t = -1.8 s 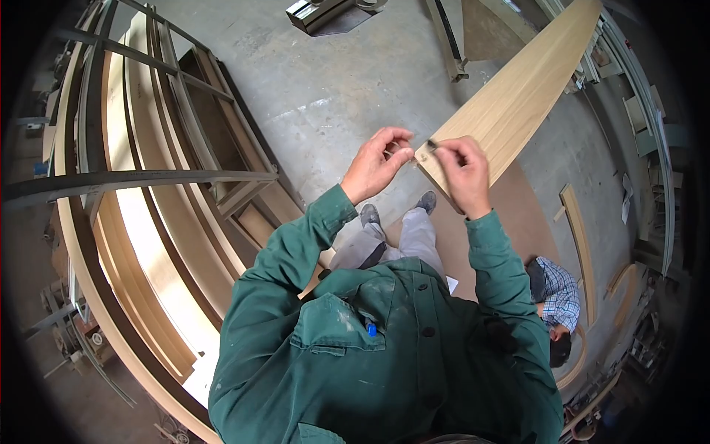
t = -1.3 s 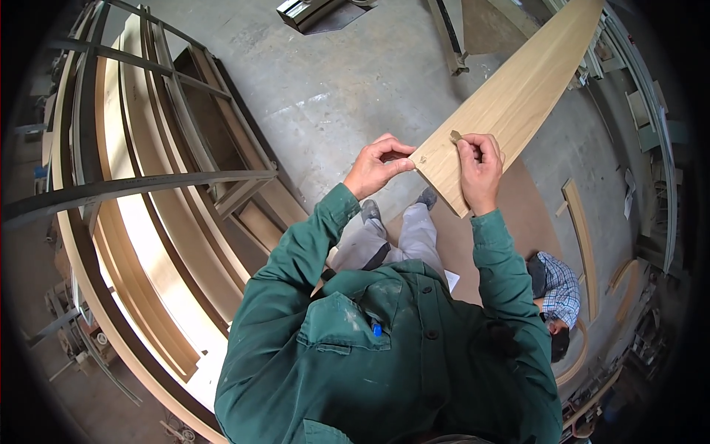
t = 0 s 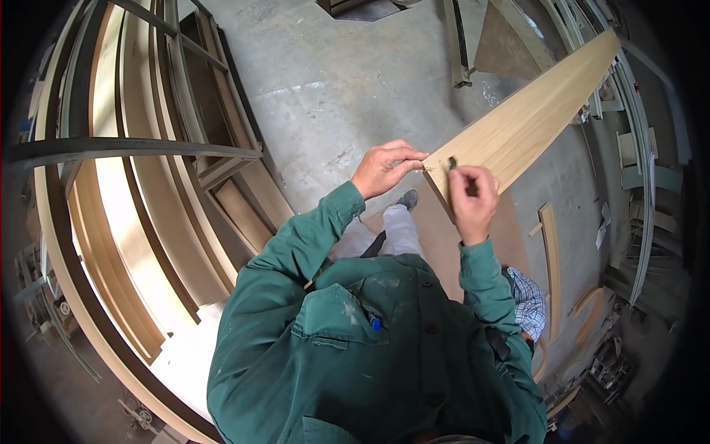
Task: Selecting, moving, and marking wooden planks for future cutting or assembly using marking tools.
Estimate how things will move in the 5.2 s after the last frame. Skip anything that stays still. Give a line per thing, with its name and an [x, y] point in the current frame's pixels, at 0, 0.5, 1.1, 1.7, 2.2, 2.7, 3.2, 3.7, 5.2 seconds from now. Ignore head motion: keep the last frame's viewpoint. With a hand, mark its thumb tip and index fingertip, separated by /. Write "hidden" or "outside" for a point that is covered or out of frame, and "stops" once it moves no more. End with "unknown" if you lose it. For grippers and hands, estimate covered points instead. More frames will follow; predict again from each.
small flat metal blade: [453, 164] [425, 168] [423, 167] [461, 157] [467, 104] [420, 60] [424, 164] [426, 160] [424, 155]
left hand: [419, 166]/[425, 156] [418, 159]/[422, 155] [418, 158]/[421, 155] [424, 167]/[424, 152] [416, 158]/[422, 158] [417, 177]/[401, 161] [434, 175]/[423, 170] [439, 165]/[435, 164] [435, 163]/[432, 161]
right hand: [455, 171]/[460, 172] [430, 173]/[434, 177] [426, 173]/[432, 176] [463, 161]/[465, 158] [475, 110]/[471, 102] [431, 56]/[427, 54] [438, 147]/[425, 149] [444, 145]/[431, 148] [439, 141]/[425, 145]

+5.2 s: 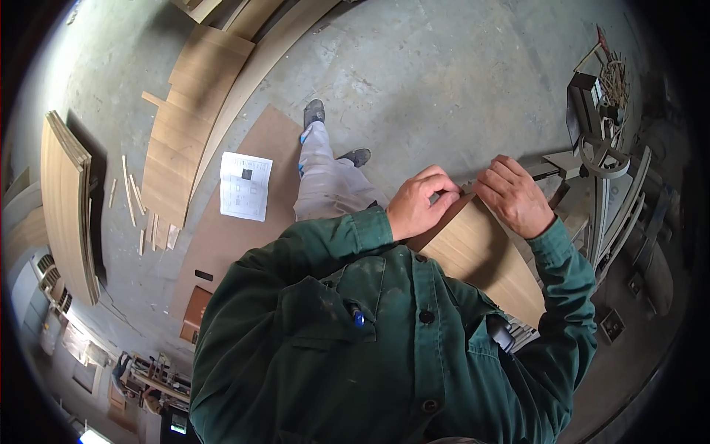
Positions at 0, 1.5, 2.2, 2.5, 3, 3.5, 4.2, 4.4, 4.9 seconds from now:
small flat metal blade: [468, 188] [487, 167] [466, 145] [470, 139] [472, 152] [463, 176] [408, 241] stops
left hand: [455, 199]/[455, 195] [457, 213]/[459, 195] [442, 197]/[454, 178] [447, 192]/[461, 171] [442, 206]/[454, 184] [405, 254]/[404, 234] [401, 259]/[396, 261] stops
right hand: [487, 200]/[482, 187] [499, 170]/[498, 173] [477, 152]/[473, 151] [479, 147]/[475, 145] [481, 158]/[478, 156] [478, 183]/[478, 180] [425, 234]/[421, 235] [424, 237]/[420, 238] [420, 241]/[418, 236]

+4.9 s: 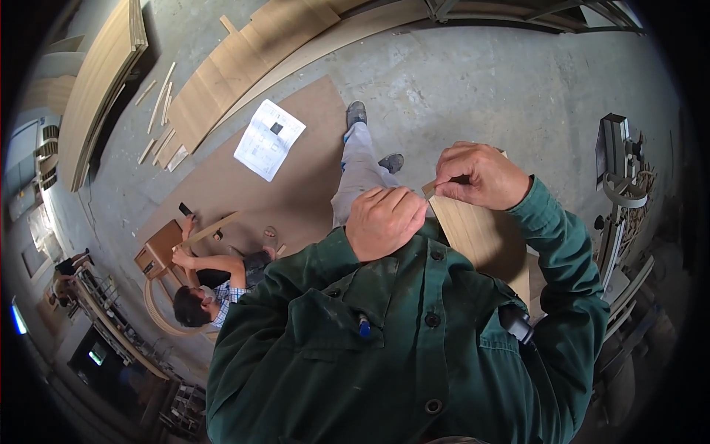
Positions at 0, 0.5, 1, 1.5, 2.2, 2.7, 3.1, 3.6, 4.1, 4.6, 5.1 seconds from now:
small flat metal blade: [430, 190] [431, 189] [430, 189] [429, 188] [429, 189] [431, 188] [434, 159] [447, 144] [435, 193] [522, 138] [503, 138]
left hand: [418, 204]/[412, 207] [419, 204]/[411, 206] [417, 204]/[412, 205] [415, 203]/[412, 202] [415, 202]/[413, 199] [414, 201]/[411, 198] [406, 184]/[404, 182] [417, 202]/[424, 190] [420, 196]/[418, 183] [471, 177]/[481, 151] [472, 173]/[489, 149]
right hand: [444, 192]/[444, 185] [445, 191]/[446, 187] [444, 191]/[446, 188] [440, 191]/[446, 186] [435, 190]/[443, 183] [435, 188]/[444, 181] [434, 172]/[434, 165] [459, 150]/[454, 142] [447, 184]/[445, 184] [525, 145]/[520, 143] [508, 143]/[504, 141]

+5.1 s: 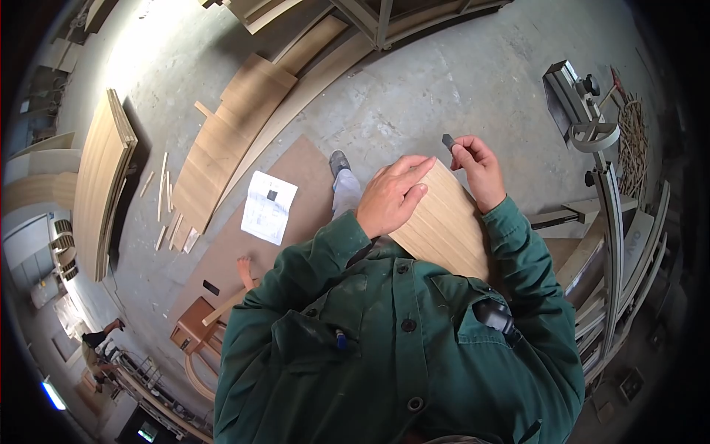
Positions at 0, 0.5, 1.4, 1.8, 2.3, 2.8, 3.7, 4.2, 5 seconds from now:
small flat metal blade: [449, 143] [439, 152] [438, 170] [437, 167] [437, 164] [438, 166] [469, 162] [467, 157] [442, 170]
left hand: [423, 189]/[433, 161] [420, 168]/[420, 161] [433, 175]/[430, 175] [432, 173]/[429, 175] [432, 169]/[427, 171] [432, 181]/[425, 179] [423, 183]/[433, 162] [421, 183]/[434, 156] [430, 178]/[430, 174]
right hand: [455, 147]/[451, 146] [450, 151]/[447, 148] [449, 161]/[446, 160] [446, 159]/[444, 157] [445, 159]/[442, 157] [453, 161]/[451, 161] [476, 163]/[471, 164] [473, 160]/[469, 158] [462, 182]/[455, 166]

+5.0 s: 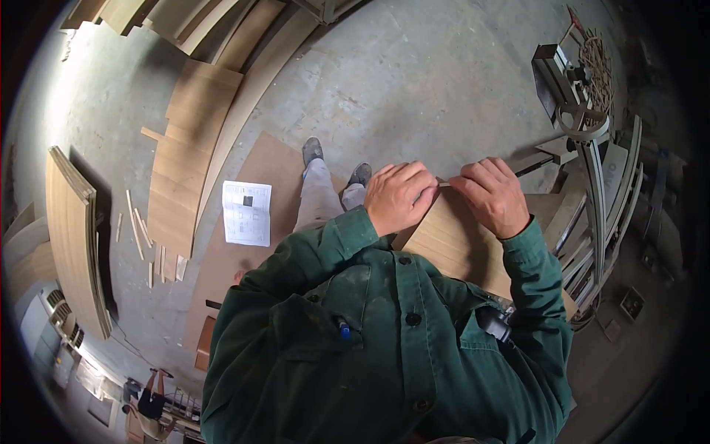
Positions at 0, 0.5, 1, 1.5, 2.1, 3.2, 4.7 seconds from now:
small flat metal blade: [445, 183] [447, 189] [444, 190] [446, 185] [445, 184] [498, 178] [476, 171]
left hand: [431, 188]/[430, 184] [436, 202]/[433, 197] [437, 196]/[433, 186] [440, 195]/[439, 180] [438, 190]/[440, 179] [442, 181]/[447, 184] [405, 167]/[408, 150]
right hand: [465, 191]/[459, 180] [468, 198]/[458, 183] [467, 202]/[456, 185] [468, 198]/[463, 186] [468, 195]/[462, 184] [497, 188]/[500, 187] [477, 182]/[480, 182]

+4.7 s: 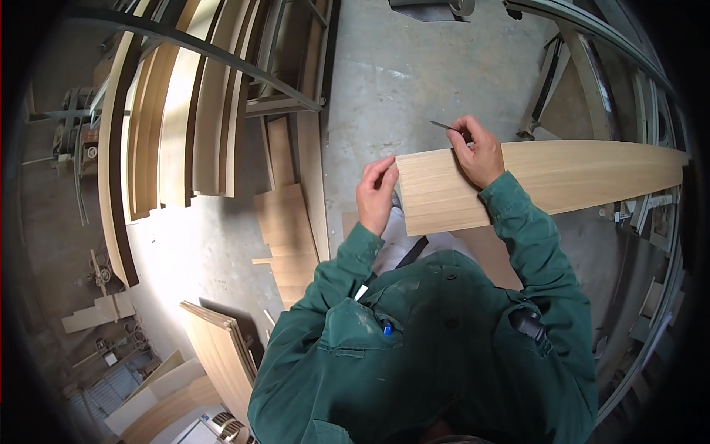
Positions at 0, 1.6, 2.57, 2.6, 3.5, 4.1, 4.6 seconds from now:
small flat metal blade: [443, 125] [489, 179] [555, 244] [552, 245] [597, 273] [642, 185] [637, 155]
left hand: [394, 171]/[392, 157] [393, 156]/[407, 151] [494, 195]/[509, 160] [502, 193]/[518, 160] [636, 185]/[640, 158] [583, 166]/[580, 131] [608, 160]/[615, 139]
right hand: [452, 131]/[456, 129] [495, 189]/[500, 187] [556, 252]/[557, 253] [551, 255]/[552, 256] [594, 278]/[592, 279] [642, 193]/[643, 190] [640, 161]/[639, 162]

